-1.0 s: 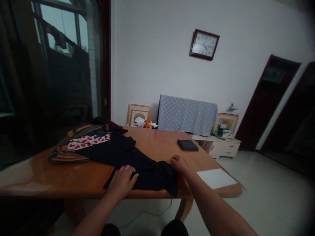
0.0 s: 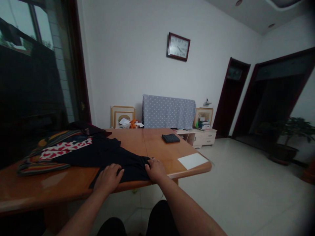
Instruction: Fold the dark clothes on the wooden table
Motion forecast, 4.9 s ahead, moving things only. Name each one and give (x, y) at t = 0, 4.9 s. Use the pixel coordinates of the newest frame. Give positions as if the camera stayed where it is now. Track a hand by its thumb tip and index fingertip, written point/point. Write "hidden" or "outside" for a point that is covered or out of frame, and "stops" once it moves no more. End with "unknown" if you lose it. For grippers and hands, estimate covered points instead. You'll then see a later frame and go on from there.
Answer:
dark navy garment: (111, 159) (124, 167)
left hand: (123, 170)/(122, 170) (116, 167)/(117, 168)
right hand: (146, 165)/(148, 162) (156, 161)/(156, 159)

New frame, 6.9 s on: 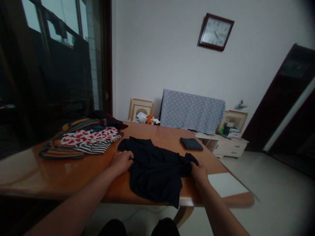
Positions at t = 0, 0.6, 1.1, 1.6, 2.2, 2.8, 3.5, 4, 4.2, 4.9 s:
dark navy garment: (155, 169) (151, 168) (127, 146) (121, 148) stops
folded dark gray garment: (191, 144) (191, 144) (191, 144) (191, 143) (181, 145) (171, 161) (169, 158) (168, 161) stops
left hand: (130, 162)/(132, 159) (152, 170)/(152, 166) (123, 136)/(116, 132) (152, 150)/(153, 148) (154, 152)/(155, 154) (154, 154)/(155, 153) (159, 157)/(158, 156) stops
right hand: (192, 162)/(191, 160) (163, 165)/(160, 167) (182, 153)/(181, 153) (188, 149)/(189, 147) (182, 152)/(181, 151) (188, 168)/(183, 164) (161, 158)/(165, 161) (168, 155)/(168, 157) (167, 154)/(167, 157) (167, 148)/(167, 151)

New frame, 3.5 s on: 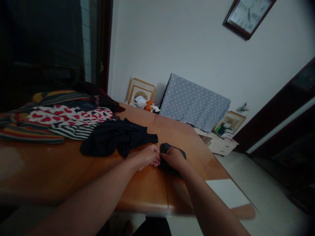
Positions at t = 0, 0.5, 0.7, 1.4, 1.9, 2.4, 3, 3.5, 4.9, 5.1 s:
left hand: (162, 155)/(160, 154) (161, 156)/(161, 156) (162, 156)/(161, 156) (159, 154)/(160, 153) (163, 165)/(167, 162) (163, 167)/(168, 163) (164, 165)/(167, 162) (162, 166)/(167, 161) (159, 153)/(159, 156) (160, 154)/(158, 157)
right hand: (162, 155)/(168, 160) (172, 153)/(171, 156) (171, 152)/(171, 156) (173, 146)/(172, 148) (170, 155)/(168, 149) (184, 175)/(184, 171) (188, 174)/(185, 175) (186, 175)/(184, 176) (177, 166)/(171, 158) (175, 168)/(172, 158)

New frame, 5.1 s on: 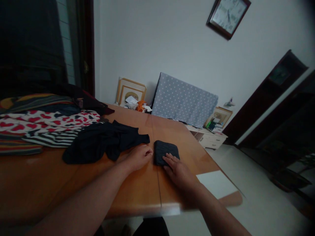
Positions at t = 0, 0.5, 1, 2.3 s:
folded dark gray garment: (166, 152) (169, 155) (169, 155) (180, 148)
left hand: (151, 154)/(150, 158) (151, 153)/(153, 155) (159, 145)/(158, 147) (174, 140)/(173, 139)
right hand: (168, 167)/(164, 157) (188, 156)/(187, 158) (174, 148)/(179, 151) (184, 142)/(184, 142)

